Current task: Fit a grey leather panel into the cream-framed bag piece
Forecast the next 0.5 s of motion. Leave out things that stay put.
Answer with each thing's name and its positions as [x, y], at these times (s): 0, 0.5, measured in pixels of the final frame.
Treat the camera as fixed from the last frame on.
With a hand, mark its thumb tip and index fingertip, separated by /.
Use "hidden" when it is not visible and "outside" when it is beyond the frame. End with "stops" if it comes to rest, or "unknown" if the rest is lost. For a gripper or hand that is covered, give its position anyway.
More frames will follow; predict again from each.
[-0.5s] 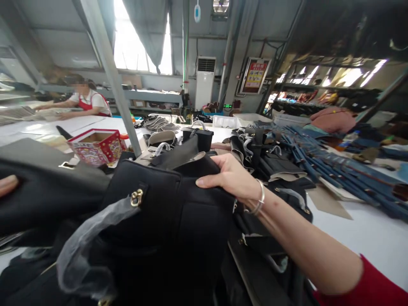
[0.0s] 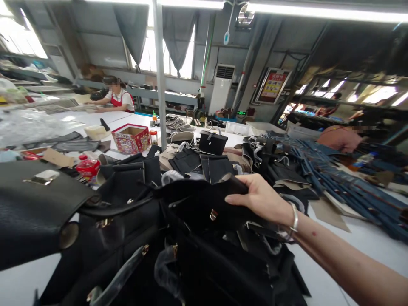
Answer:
black leather bag with plastic-wrapped handle: [204, 225] [192, 243]
right hand: [225, 201]/[225, 198] [219, 288]/[211, 280]

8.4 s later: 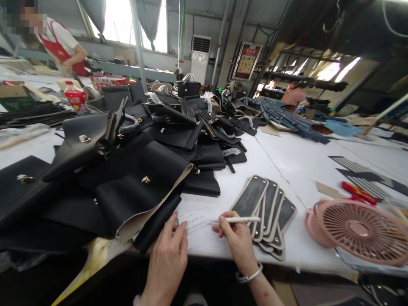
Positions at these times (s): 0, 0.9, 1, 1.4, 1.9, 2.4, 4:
left hand: [182, 233]/[187, 224] [209, 236]/[211, 225] stops

